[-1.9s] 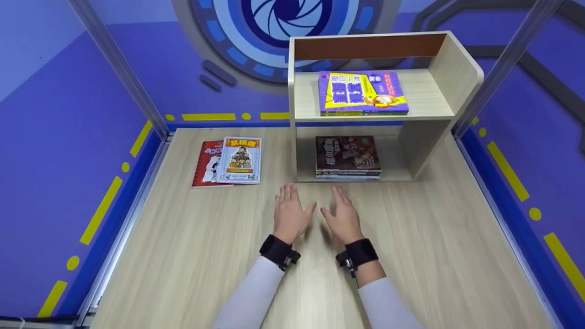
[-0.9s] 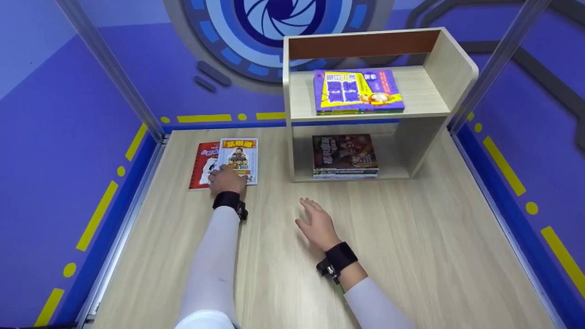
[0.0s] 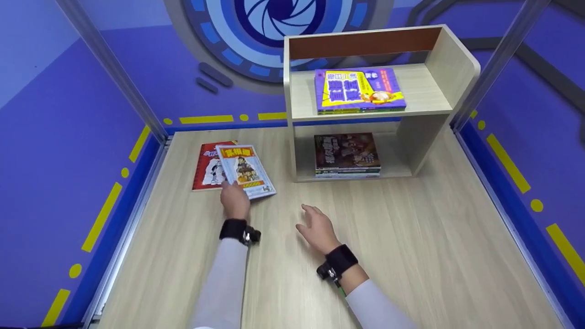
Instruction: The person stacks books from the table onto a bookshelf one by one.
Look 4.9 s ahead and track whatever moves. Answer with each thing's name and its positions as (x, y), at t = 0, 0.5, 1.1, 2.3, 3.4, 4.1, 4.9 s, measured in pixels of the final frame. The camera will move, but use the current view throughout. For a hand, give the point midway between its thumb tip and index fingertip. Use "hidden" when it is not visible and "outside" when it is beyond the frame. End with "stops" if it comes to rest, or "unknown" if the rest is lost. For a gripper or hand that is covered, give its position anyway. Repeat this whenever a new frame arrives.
white book with yellow-orange title: (245, 171) (260, 201) (299, 219) (315, 256) (324, 227) (330, 212) (356, 160)
left hand: (236, 186) (248, 219) (289, 239) (299, 231) (299, 219) (303, 208) (321, 164)
right hand: (303, 218) (306, 214) (319, 222) (327, 243) (354, 220) (367, 209) (392, 177)

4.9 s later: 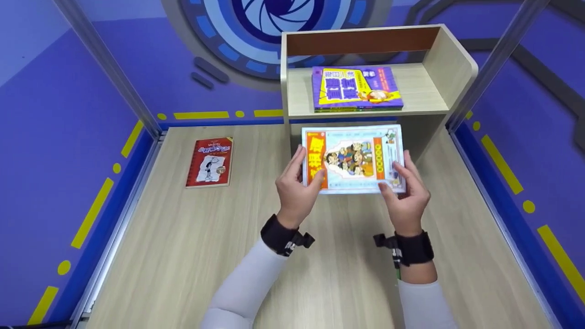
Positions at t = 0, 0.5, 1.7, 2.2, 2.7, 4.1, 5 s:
white book with yellow-orange title: (353, 159) (364, 134) (358, 99) (359, 99) (359, 97) (355, 88) (355, 87)
left hand: (317, 163) (332, 149) (333, 108) (335, 110) (333, 108) (322, 106) (323, 107)
right hand: (388, 177) (399, 154) (397, 109) stops

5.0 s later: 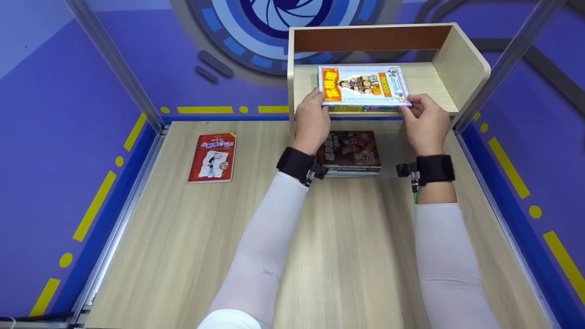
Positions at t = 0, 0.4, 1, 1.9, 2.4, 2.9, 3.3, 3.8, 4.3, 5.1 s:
red Wimpy Kid book: (212, 156) (212, 156) (212, 156) (212, 156) (212, 156) (212, 156) (212, 156) (218, 155) (235, 169) (302, 223)
left hand: (329, 104) (329, 106) (331, 186) (303, 209) (261, 179) (217, 166) (213, 169) (209, 166) (222, 187) (287, 239)
right hand: (406, 106) (411, 109) (377, 180) (350, 216) (327, 216) (307, 218) (317, 222) (318, 223) (324, 219) (320, 226)

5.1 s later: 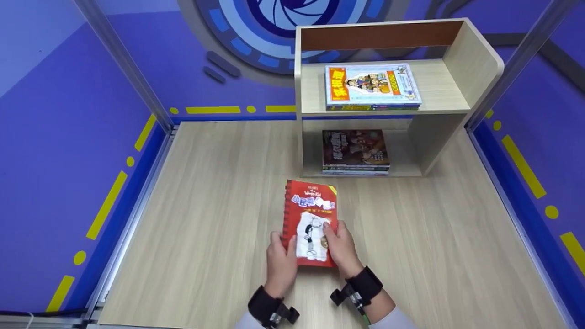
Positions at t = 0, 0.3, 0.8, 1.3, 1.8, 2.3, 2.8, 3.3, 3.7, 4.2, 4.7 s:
red Wimpy Kid book: (310, 223) (320, 223) (322, 246) (329, 250) (338, 216) (354, 208) (364, 171) (381, 116) (380, 100) (377, 96) (377, 96)
left hand: (295, 239) (306, 240) (294, 203) (313, 220) (310, 211) (318, 203) (329, 179) (349, 136) (349, 113) (346, 107) (343, 105)
right hand: (328, 226) (338, 224) (334, 234) (346, 237) (366, 213) (387, 206) (404, 187) (421, 138) (419, 114) stops

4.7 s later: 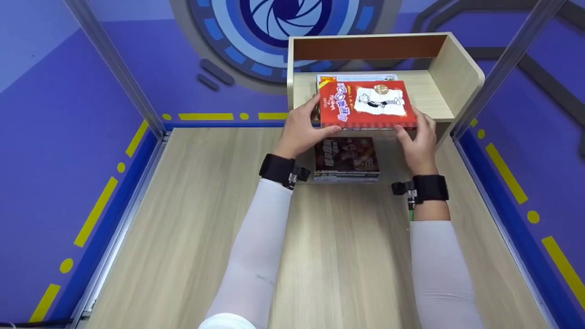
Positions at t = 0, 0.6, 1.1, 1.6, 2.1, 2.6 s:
red Wimpy Kid book: (367, 104) (365, 100) (364, 95) (362, 92) stops

